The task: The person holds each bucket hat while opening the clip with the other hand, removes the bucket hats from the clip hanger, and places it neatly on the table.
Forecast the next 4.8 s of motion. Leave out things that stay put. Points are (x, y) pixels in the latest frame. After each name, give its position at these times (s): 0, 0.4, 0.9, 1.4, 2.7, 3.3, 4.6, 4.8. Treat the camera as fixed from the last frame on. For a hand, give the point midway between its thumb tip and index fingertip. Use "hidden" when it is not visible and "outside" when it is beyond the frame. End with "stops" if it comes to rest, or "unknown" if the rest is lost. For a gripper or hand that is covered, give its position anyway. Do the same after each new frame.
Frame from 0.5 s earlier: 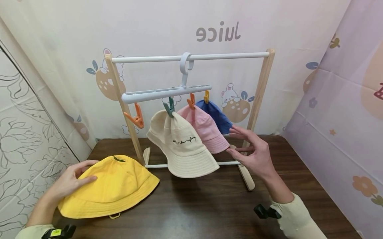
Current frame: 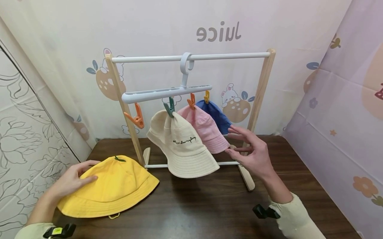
left hand: (104, 172) (105, 173) (106, 172) (106, 172) (107, 171) (104, 166) (107, 161) (108, 161)
right hand: (236, 140) (233, 139) (232, 137) (233, 135) (232, 131) (231, 130) (227, 129) (225, 130)

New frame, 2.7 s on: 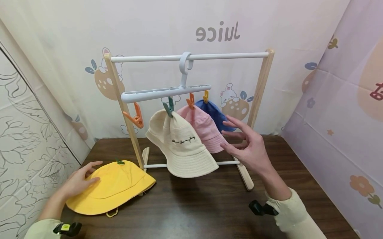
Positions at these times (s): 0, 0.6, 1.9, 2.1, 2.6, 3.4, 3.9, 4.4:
left hand: (105, 171) (103, 166) (106, 161) (107, 161) (112, 161) (119, 160) (124, 159) (128, 159)
right hand: (231, 131) (230, 129) (226, 129) (225, 130) (222, 131) (218, 133) (216, 131) (213, 128)

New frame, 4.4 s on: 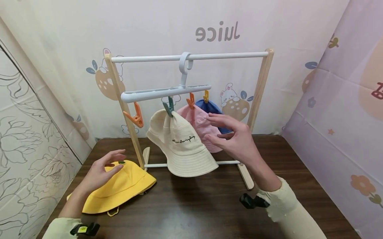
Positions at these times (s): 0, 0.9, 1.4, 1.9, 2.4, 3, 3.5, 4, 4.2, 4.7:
left hand: (129, 159) (138, 156) (143, 154) (148, 151) (151, 148) (153, 142) (154, 139) (156, 134) (156, 132) (158, 127)
right hand: (213, 127) (206, 129) (203, 129) (200, 131) (198, 130) (197, 122) (195, 123) (194, 121) (193, 120) (190, 121)

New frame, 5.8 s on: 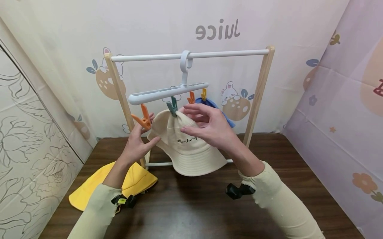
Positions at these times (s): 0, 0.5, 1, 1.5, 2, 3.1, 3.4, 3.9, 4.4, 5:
cream bucket hat with black lettering: (186, 143) (186, 144) (187, 145) (187, 146) (187, 146) (182, 143) (180, 141) stops
green clip: (172, 107) (172, 107) (172, 107) (172, 107) (172, 107) (170, 105) stops
left hand: (162, 126) (166, 126) (167, 128) (168, 129) (168, 130) (165, 134) (163, 135) (162, 134) stops
right hand: (189, 118) (186, 117) (184, 115) (181, 113) (179, 110) (173, 107) (171, 105) stops

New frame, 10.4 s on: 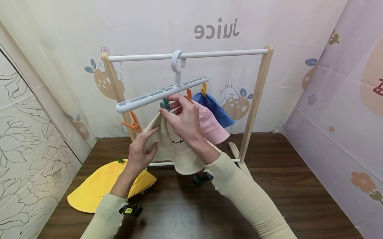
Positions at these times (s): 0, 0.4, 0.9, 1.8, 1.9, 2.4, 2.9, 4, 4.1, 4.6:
cream bucket hat with black lettering: (177, 144) (176, 145) (177, 146) (178, 147) (178, 147) (178, 150) (177, 154) (176, 157) stops
left hand: (162, 136) (162, 137) (162, 139) (162, 141) (162, 141) (163, 144) (163, 146) (162, 149) stops

